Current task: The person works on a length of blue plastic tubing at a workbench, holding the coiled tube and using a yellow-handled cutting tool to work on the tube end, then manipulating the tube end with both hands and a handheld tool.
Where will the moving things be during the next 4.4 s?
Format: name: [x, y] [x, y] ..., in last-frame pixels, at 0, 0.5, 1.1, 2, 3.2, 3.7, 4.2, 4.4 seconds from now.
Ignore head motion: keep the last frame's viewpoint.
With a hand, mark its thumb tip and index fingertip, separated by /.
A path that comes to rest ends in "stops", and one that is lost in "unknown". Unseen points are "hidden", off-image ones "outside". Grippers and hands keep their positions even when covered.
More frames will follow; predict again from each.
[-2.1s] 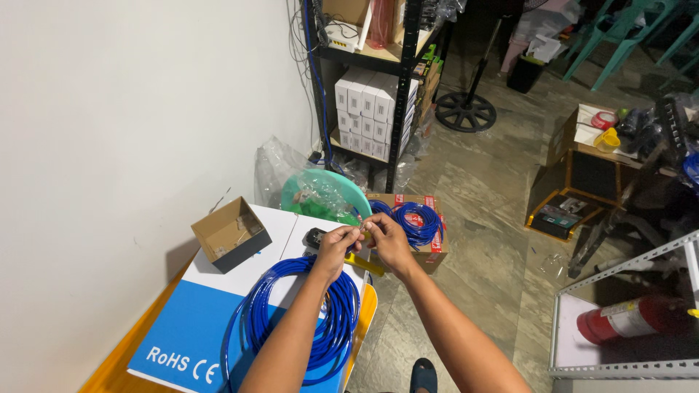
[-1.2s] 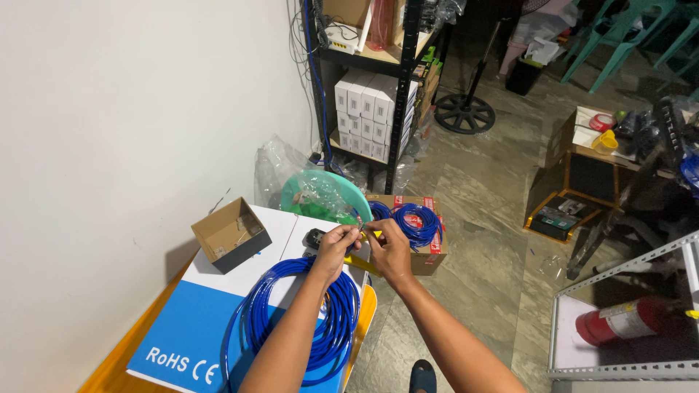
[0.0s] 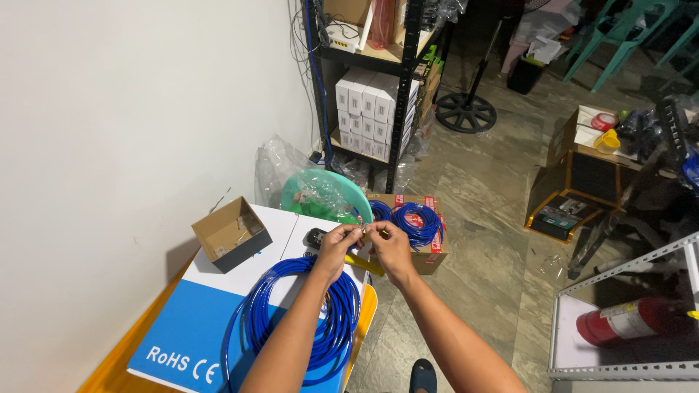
left hand: [358, 232]/[363, 231] [356, 231]/[362, 231] [357, 231]/[361, 231] [359, 232]/[361, 232] [370, 237]/[370, 233] [371, 237]/[368, 236] [377, 243]/[377, 242] [377, 246]/[377, 244]
right hand: [368, 228]/[367, 229] [366, 231]/[366, 228] [366, 232]/[365, 231] [373, 228]/[372, 222] [375, 232]/[374, 230] [377, 237]/[380, 237] [382, 241]/[385, 244] [385, 245]/[388, 245]

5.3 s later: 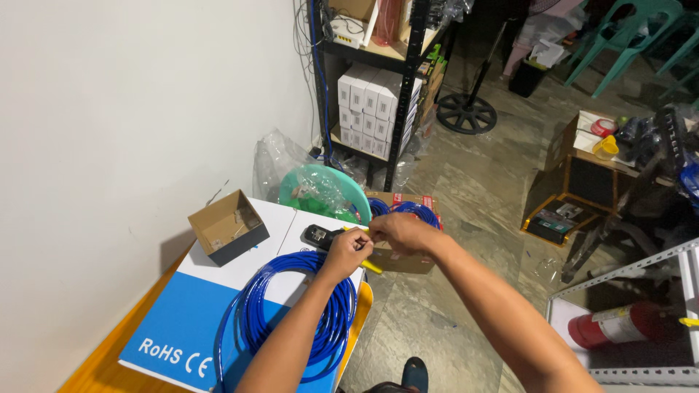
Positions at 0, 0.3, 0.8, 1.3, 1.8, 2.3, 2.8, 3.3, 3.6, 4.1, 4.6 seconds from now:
left hand: [372, 244]/[369, 245] [371, 244]/[368, 245] [361, 233]/[362, 235] [361, 232]/[363, 231] [362, 234]/[364, 233] [364, 233]/[365, 235] [365, 233]/[366, 229] [369, 236]/[370, 235] [367, 234]/[368, 232] [368, 235]/[366, 238] [370, 238]/[368, 237]
right hand: [393, 253]/[378, 238] [391, 252]/[377, 239] [369, 232]/[367, 232] [370, 230]/[366, 228] [366, 226]/[365, 230] [367, 226]/[370, 229] [370, 223]/[368, 229] [375, 225]/[373, 231] [372, 226]/[371, 230] [369, 227]/[371, 226] [377, 234]/[379, 234]

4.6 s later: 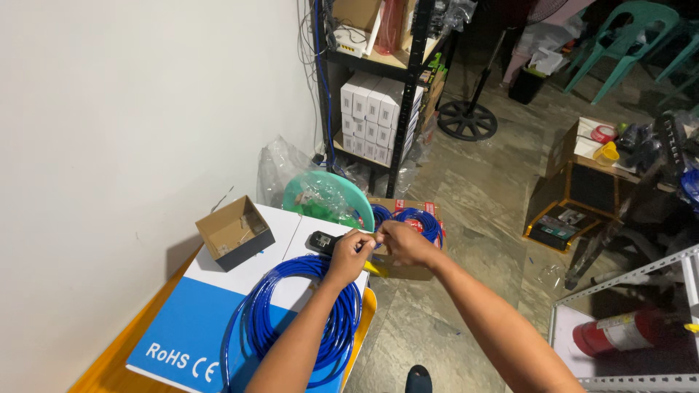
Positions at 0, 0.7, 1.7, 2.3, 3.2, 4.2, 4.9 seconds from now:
left hand: [373, 243]/[371, 243] [367, 238]/[367, 241] stops
right hand: [381, 239]/[382, 240] [379, 226]/[377, 226] [368, 230]/[367, 234] [368, 227]/[367, 231] [367, 225]/[368, 227] [369, 230]/[365, 231] [363, 223]/[365, 227]

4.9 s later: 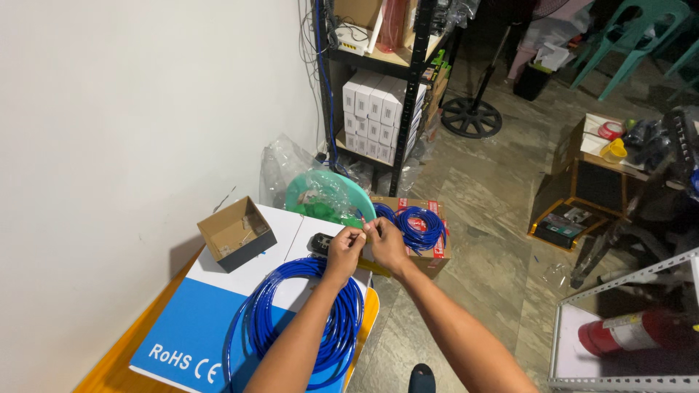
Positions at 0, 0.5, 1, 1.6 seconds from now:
right hand: [365, 223]/[367, 227] [368, 220]/[367, 230] [370, 227]/[372, 232] [378, 216]/[372, 225]

